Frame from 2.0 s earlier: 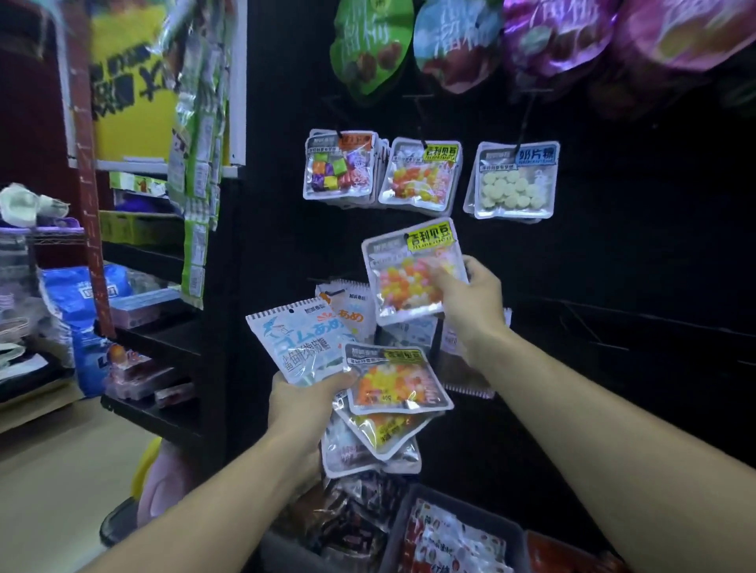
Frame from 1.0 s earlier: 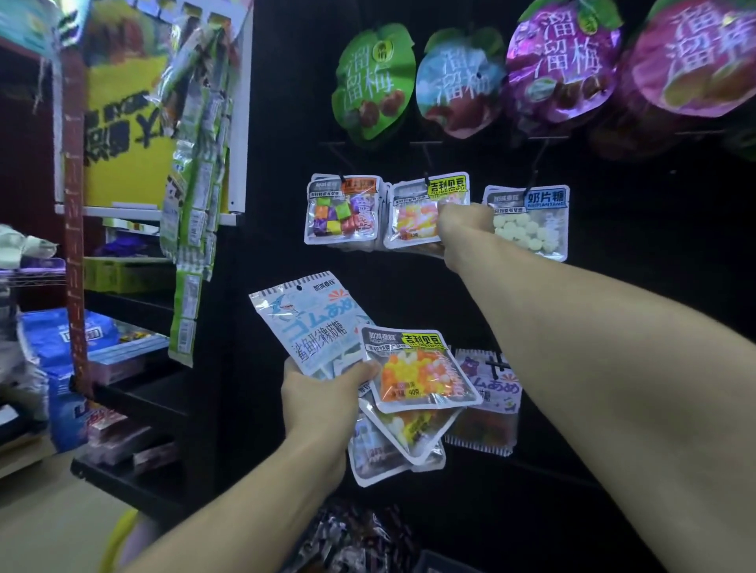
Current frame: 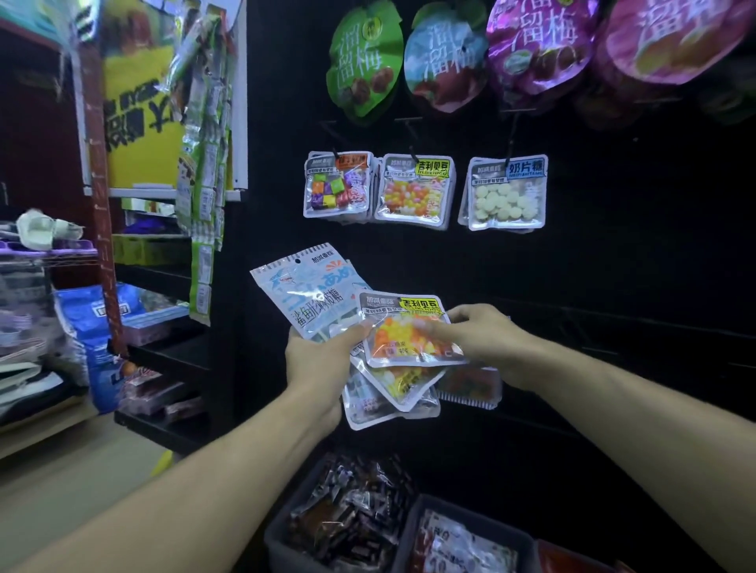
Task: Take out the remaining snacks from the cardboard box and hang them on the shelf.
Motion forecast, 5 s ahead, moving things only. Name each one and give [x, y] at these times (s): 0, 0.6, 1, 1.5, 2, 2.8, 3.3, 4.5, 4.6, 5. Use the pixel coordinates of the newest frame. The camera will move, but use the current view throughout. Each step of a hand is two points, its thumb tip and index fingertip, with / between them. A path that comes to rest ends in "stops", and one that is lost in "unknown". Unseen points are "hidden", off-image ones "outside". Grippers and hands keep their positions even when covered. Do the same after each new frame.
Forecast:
jelly bean packet with yellow label: [409, 330] [419, 224] [412, 176] [412, 186] [409, 188] [413, 183] [413, 183] hidden hidden hidden
jelly bean packet with yellow label: [399, 380] [406, 379] [391, 399] [384, 404] [385, 396] [400, 397] [416, 238] [413, 189] stops
marshmallow packet with purple label: [380, 405] [365, 416] [342, 425] [333, 428] [337, 431] [354, 438] [345, 419] [335, 402] [341, 396] [356, 394]
light blue shark gummy bag: [319, 301] [349, 306] [355, 314] [352, 315] [343, 314] [338, 328] [336, 320] [327, 309] [321, 304] [306, 318]
left hand: [371, 324]/[341, 313] [388, 341]/[362, 317] [377, 355]/[359, 320] [372, 359]/[354, 324] [370, 359]/[349, 328] [373, 353]/[354, 339] [362, 366]/[338, 336] [346, 355]/[321, 323] [346, 350]/[320, 321] [344, 351]/[316, 335]
right hand: [408, 321]/[435, 337] [433, 210]/[446, 204] [432, 167]/[456, 136] [436, 175]/[449, 159] [418, 204]/[468, 186] [409, 381]/[412, 385] [435, 225]/[448, 227] unknown

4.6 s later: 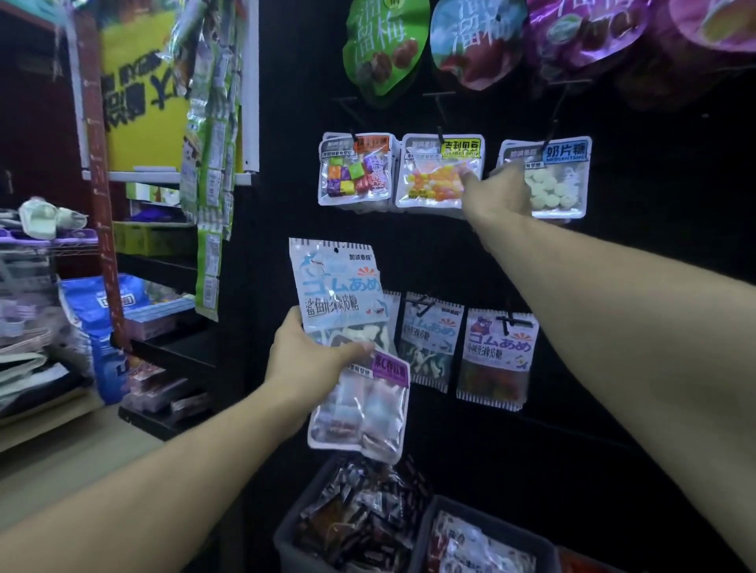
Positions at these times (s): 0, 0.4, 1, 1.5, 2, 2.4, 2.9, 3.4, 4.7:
marshmallow packet with purple label: [363, 404] [376, 396] [443, 393] [569, 261] [665, 170] [663, 161] [663, 156] [646, 169] [645, 176]
light blue shark gummy bag: [340, 301] [324, 318] [381, 334] [457, 434] [568, 336] [560, 346] [566, 363] [582, 370] [472, 484]
light blue shark gummy bag: hidden hidden hidden [412, 379] [511, 282] [504, 293] [509, 304] [521, 314] [378, 476]
left hand: [368, 354]/[338, 320] [367, 354]/[334, 335] [383, 318]/[377, 330] [452, 399]/[439, 376] [561, 306]/[534, 297] [554, 319]/[529, 308] [573, 327]/[527, 307] [597, 333]/[508, 312] [381, 462]/[376, 463]
right hand: [457, 167]/[488, 176] [405, 358]/[428, 356] [469, 382]/[488, 390] [610, 253]/[627, 255] [721, 150]/[745, 156] [718, 146]/[741, 151] [721, 146]/[738, 141] [711, 151]/[723, 145] [473, 454]/[481, 456]

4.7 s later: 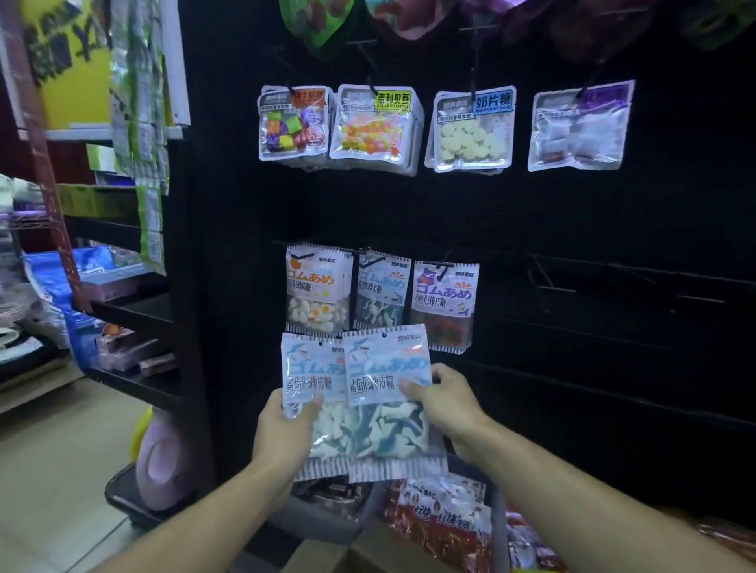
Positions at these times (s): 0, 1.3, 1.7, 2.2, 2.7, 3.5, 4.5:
light blue shark gummy bag: [393, 402] [377, 296] [372, 295] [372, 295] [372, 295] hidden hidden
light blue shark gummy bag: [315, 402] [325, 390] [333, 389] [354, 314] [360, 322] [358, 317] [374, 299]
left hand: [319, 390]/[314, 391] [321, 389]/[318, 382] [327, 388]/[323, 382] [347, 354]/[319, 329] [346, 351]/[325, 334] [345, 344]/[323, 330] [364, 467]/[362, 429]
right hand: [401, 380]/[410, 382] [385, 297]/[388, 305] [367, 335]/[360, 357] [376, 269]/[379, 285] [386, 283]/[386, 298] [383, 279]/[384, 295] [380, 351]/[390, 334]

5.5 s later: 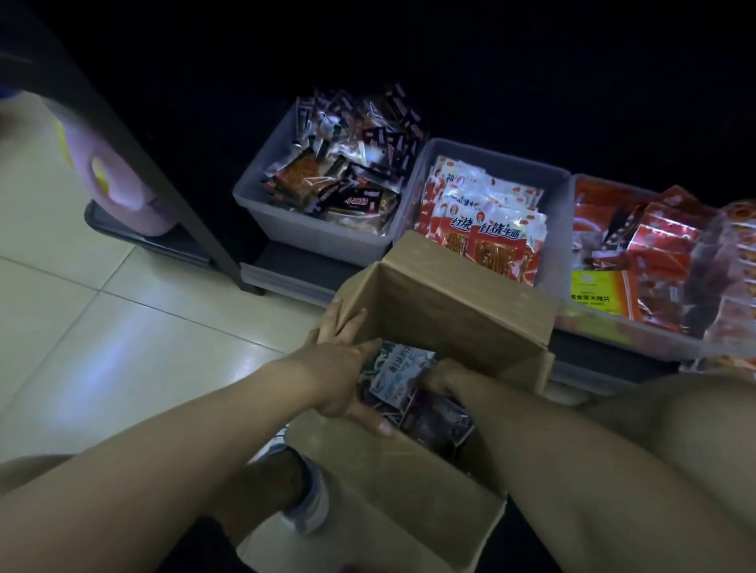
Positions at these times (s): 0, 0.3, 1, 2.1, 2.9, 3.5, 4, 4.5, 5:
light blue shark gummy bag: [395, 378] [382, 370] [393, 365] [370, 274] [370, 279] [288, 199] [375, 116] [304, 155] [271, 163]
marshmallow packet with purple label: hidden hidden [385, 393] [380, 377] [364, 387] [454, 319] [516, 170] [499, 151] [436, 224]
bunch of silver snack packets: hidden hidden hidden hidden hidden [397, 284] [432, 283] [406, 279] [394, 321]
left hand: [386, 431]/[385, 331] [385, 432]/[385, 329] [412, 365]/[412, 333] [373, 311]/[370, 293] [377, 305]/[379, 285] [321, 212]/[320, 199] [429, 201]/[430, 211] [381, 208]/[387, 205] [372, 229]/[379, 216]
right hand: [411, 383]/[426, 376] [388, 377]/[405, 362] [431, 312]/[425, 301] [383, 390]/[407, 352] [377, 384]/[375, 359] [455, 337]/[456, 306] [450, 257]/[444, 219] [488, 176]/[496, 165] [476, 256]/[435, 204]

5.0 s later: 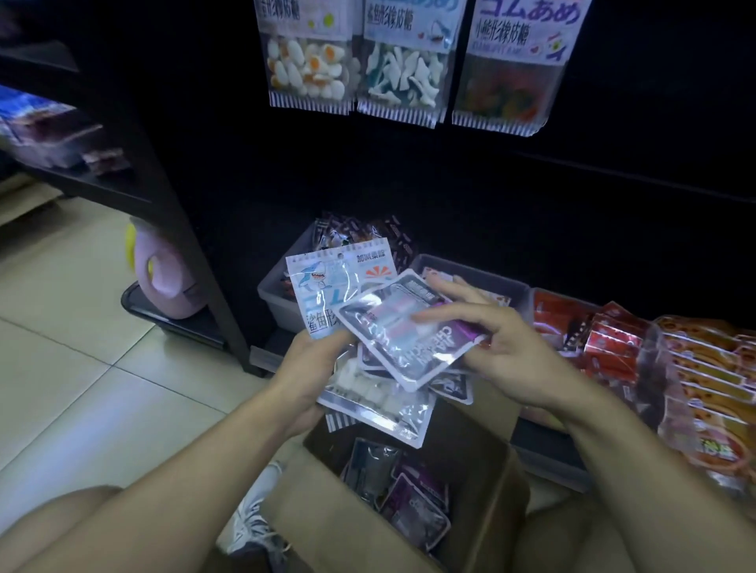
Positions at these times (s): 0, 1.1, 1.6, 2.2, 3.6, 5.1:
light blue shark gummy bag: [334, 301] [327, 310] [328, 315] [317, 323] [315, 322] [331, 287]
marshmallow packet with purple label: [411, 327] [447, 299] [404, 326] [372, 342] [367, 344] hidden
bunch of silver snack packets: [384, 393] [388, 334] [383, 370] [370, 392] [367, 397] [383, 344]
marshmallow packet with purple label: [416, 510] [416, 510] [416, 510] [416, 510] hidden [447, 285]
left hand: [372, 327]/[377, 317] [370, 329]/[372, 321] [386, 341]/[384, 326] [371, 341]/[357, 326] [371, 340]/[347, 322] [382, 295]/[369, 283]
right hand: [442, 349]/[413, 314] [451, 308]/[456, 291] [408, 338]/[419, 328] [394, 323]/[408, 327] [412, 490]/[410, 484] [447, 281]/[451, 278]

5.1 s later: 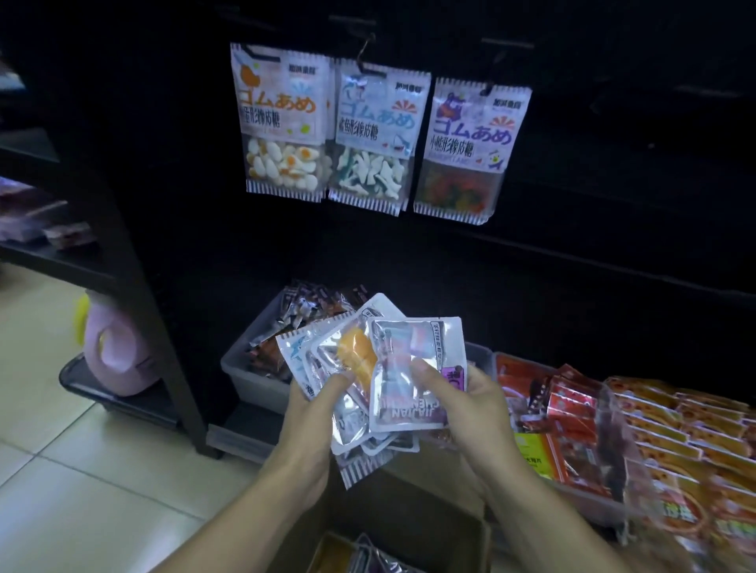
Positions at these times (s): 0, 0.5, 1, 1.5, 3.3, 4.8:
light blue shark gummy bag: [302, 366] [342, 335] [363, 292] [437, 225] [471, 25] [441, 255]
marshmallow packet with purple label: hidden hidden hidden hidden [719, 60] [523, 291]
bunch of silver snack packets: [354, 425] [392, 399] [456, 361] [556, 294] [633, 131] [599, 332]
marshmallow packet with purple label: [417, 372] [462, 355] [593, 279] outside outside outside
mango gummy packet with orange label: [353, 352] [391, 325] [434, 291] [521, 210] outside [640, 189]
left hand: [354, 374]/[340, 360] [417, 346]/[386, 327] [446, 295]/[423, 298] [560, 210]/[516, 239] outside/[576, 55] [609, 267]/[465, 257]
right hand: [416, 362]/[419, 358] [459, 343]/[459, 334] [590, 287]/[568, 271] outside outside [688, 175]/[684, 169]

